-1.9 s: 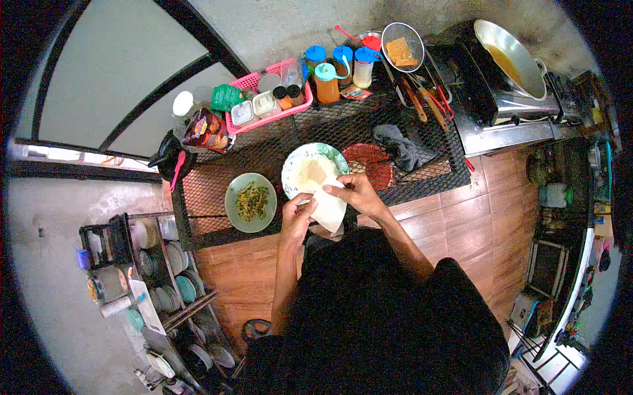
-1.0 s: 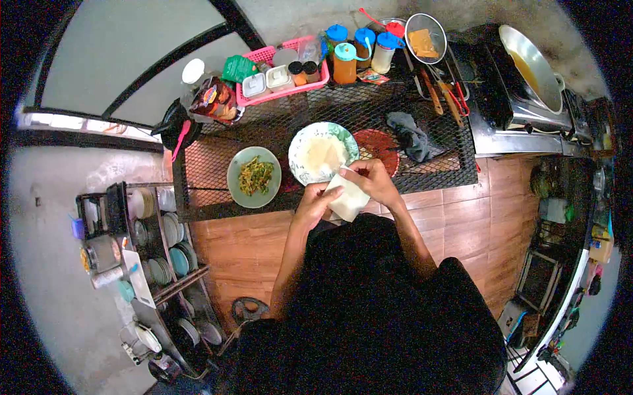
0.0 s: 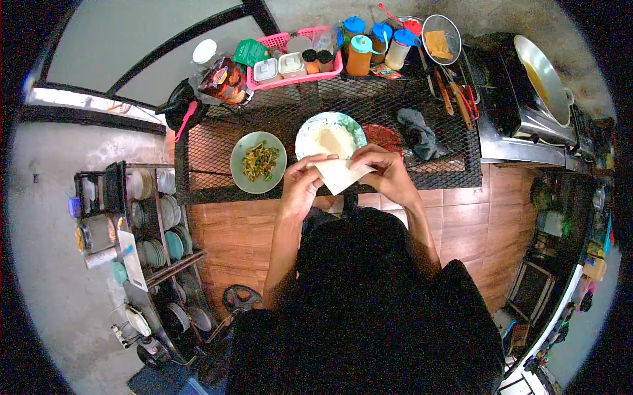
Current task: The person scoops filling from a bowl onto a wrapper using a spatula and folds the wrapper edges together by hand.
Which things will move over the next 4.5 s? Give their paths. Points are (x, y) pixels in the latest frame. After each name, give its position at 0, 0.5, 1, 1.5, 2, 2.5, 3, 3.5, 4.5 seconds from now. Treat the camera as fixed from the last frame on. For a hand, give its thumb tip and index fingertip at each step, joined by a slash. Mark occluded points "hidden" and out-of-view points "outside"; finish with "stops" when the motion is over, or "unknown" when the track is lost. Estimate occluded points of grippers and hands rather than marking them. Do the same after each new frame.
pale square dough wrapper: (340, 174) (334, 158) (333, 169) (329, 175) (343, 178) (344, 178) (303, 182) (234, 195) (218, 188)
left hand: (319, 167)/(325, 154) (310, 154)/(321, 139) (324, 169)/(329, 160) (323, 167)/(330, 165) (330, 170)/(334, 176) (326, 167)/(337, 164) (278, 179)/(296, 160) (214, 200)/(224, 185) (202, 186)/(216, 176)
right hand: (359, 178)/(351, 168) (347, 157)/(345, 162) (343, 169)/(340, 164) (340, 172)/(338, 172) (351, 171)/(348, 169) (346, 169)/(344, 168) (319, 167)/(322, 167) (303, 171)/(304, 172) (249, 168)/(250, 168)

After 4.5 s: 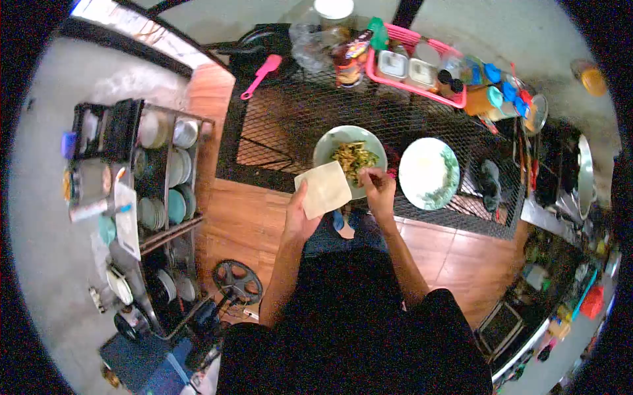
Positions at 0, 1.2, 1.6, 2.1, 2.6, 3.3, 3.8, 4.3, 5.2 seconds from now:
pale square dough wrapper: (323, 190) (225, 153) (225, 152) (231, 152) (241, 158) (298, 191) (308, 206) (312, 206) (315, 202)
pink spatula: (260, 76) (272, 80) (286, 90) (285, 70) (282, 83) (403, 157) (390, 148) (380, 157) (397, 158)
left hand: (301, 182)/(319, 172) (206, 148)/(223, 141) (207, 146)/(223, 139) (212, 145)/(230, 137) (221, 152)/(238, 146) (281, 182)/(298, 176) (289, 199)/(302, 194) (292, 199)/(306, 192) (294, 194)/(310, 186)
right hand: (360, 174)/(359, 174) (276, 96)/(286, 92) (286, 101)/(295, 104) (291, 87)/(296, 87) (288, 92)/(296, 99) (419, 153)/(426, 147) (401, 143)/(406, 141) (387, 154)/(392, 151) (405, 153)/(412, 150)

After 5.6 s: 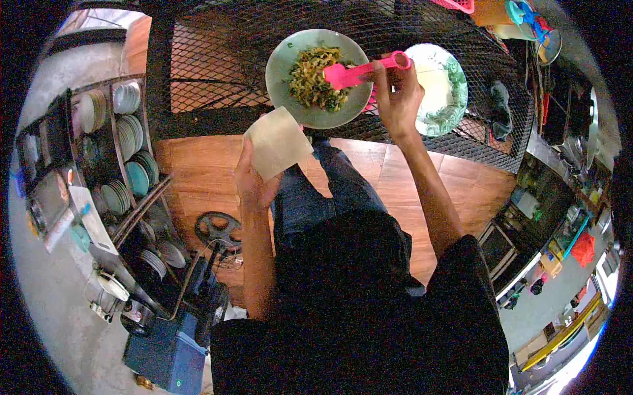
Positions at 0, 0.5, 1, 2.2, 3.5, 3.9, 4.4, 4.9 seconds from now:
pale square dough wrapper: (278, 142) (277, 144) (277, 145) (296, 114) hidden (263, 129) (272, 128) (274, 129)
pink spatula: (366, 70) (381, 58) (378, 64) (348, 125) (387, 79) (411, 72) (409, 67) (394, 71)
left hand: (246, 135)/(271, 117) (243, 142)/(263, 125) (243, 142)/(267, 126) (257, 113)/(282, 94) unknown
right hand: (381, 64)/(388, 58) (396, 52)/(404, 49) (396, 60)/(403, 57) (369, 133)/(385, 122) (405, 75)/(413, 71) (430, 70)/(439, 67) (428, 65)/(435, 62) (414, 68)/(420, 66)

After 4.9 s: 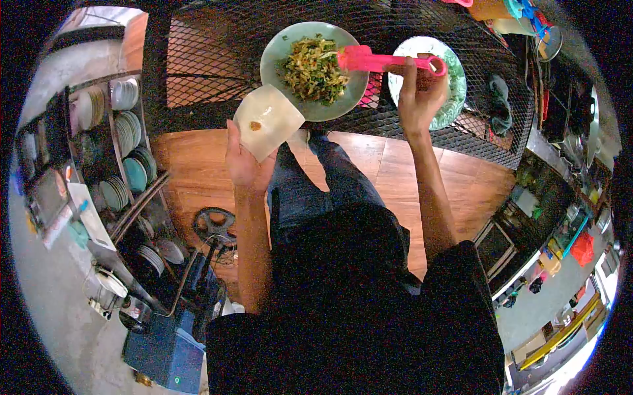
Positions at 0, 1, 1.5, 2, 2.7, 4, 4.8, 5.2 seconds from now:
pink spatula: (389, 62) (375, 49) (356, 58) (372, 66) (367, 70) (381, 66) (382, 64) (380, 60)
right hand: (409, 59)/(416, 57) (391, 45)/(402, 42) (374, 56)/(381, 53) (397, 64)/(402, 63) (388, 66)/(397, 64) (399, 67)/(405, 65) (398, 73)/(405, 69) (396, 73)/(404, 69)

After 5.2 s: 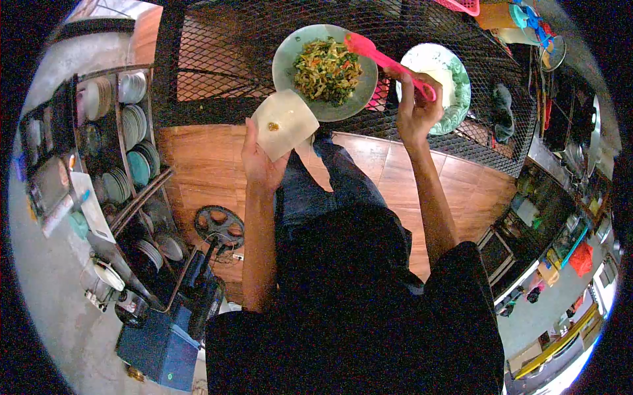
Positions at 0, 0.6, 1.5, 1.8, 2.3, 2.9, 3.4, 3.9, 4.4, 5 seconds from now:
pale square dough wrapper: hidden hidden (294, 114) (302, 114) (297, 106) (291, 110) (297, 107) (267, 112) (266, 114) (274, 113)
pink spatula: (390, 64) (384, 74) (380, 80) (359, 105) (339, 128) (355, 114) (364, 105) (390, 66) (364, 64) (364, 64)
right hand: (404, 77)/(412, 74) (399, 75)/(409, 73) (411, 81)/(415, 79) (386, 111)/(399, 107) (365, 149)/(365, 145) (377, 141)/(381, 134) (405, 132)/(406, 122) (421, 77)/(417, 71) (386, 71)/(384, 65) (389, 66)/(386, 61)

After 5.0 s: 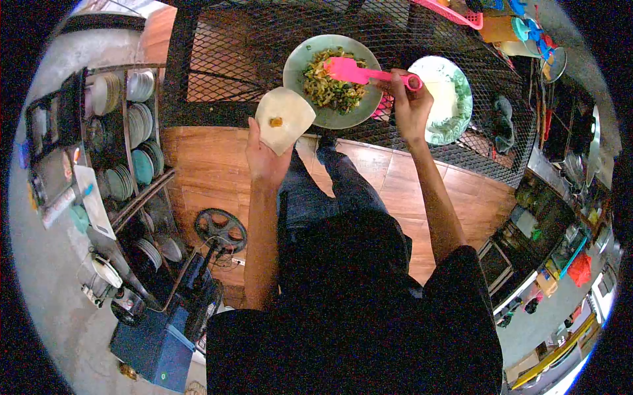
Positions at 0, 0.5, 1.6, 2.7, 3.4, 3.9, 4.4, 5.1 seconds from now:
pale square dough wrapper: (284, 118) (294, 116) (277, 120) (287, 122) (287, 122) (290, 122) (310, 114) (264, 107)
pink spatula: (372, 74) (383, 80) (391, 81) (372, 82) (373, 76) (381, 79) (368, 105) (365, 94)
left hand: (248, 120)/(272, 106) (258, 115)/(282, 102) (240, 124)/(263, 109) (253, 122)/(276, 110) (251, 122)/(275, 108) (255, 120)/(279, 107) (274, 107)/(300, 94) (224, 109)/(252, 90)
right hand: (395, 77)/(393, 72) (419, 87)/(413, 81) (411, 88)/(411, 87) (390, 90)/(391, 86) (394, 85)/(395, 81) (411, 85)/(407, 83) (398, 110)/(397, 104) (384, 104)/(384, 99)

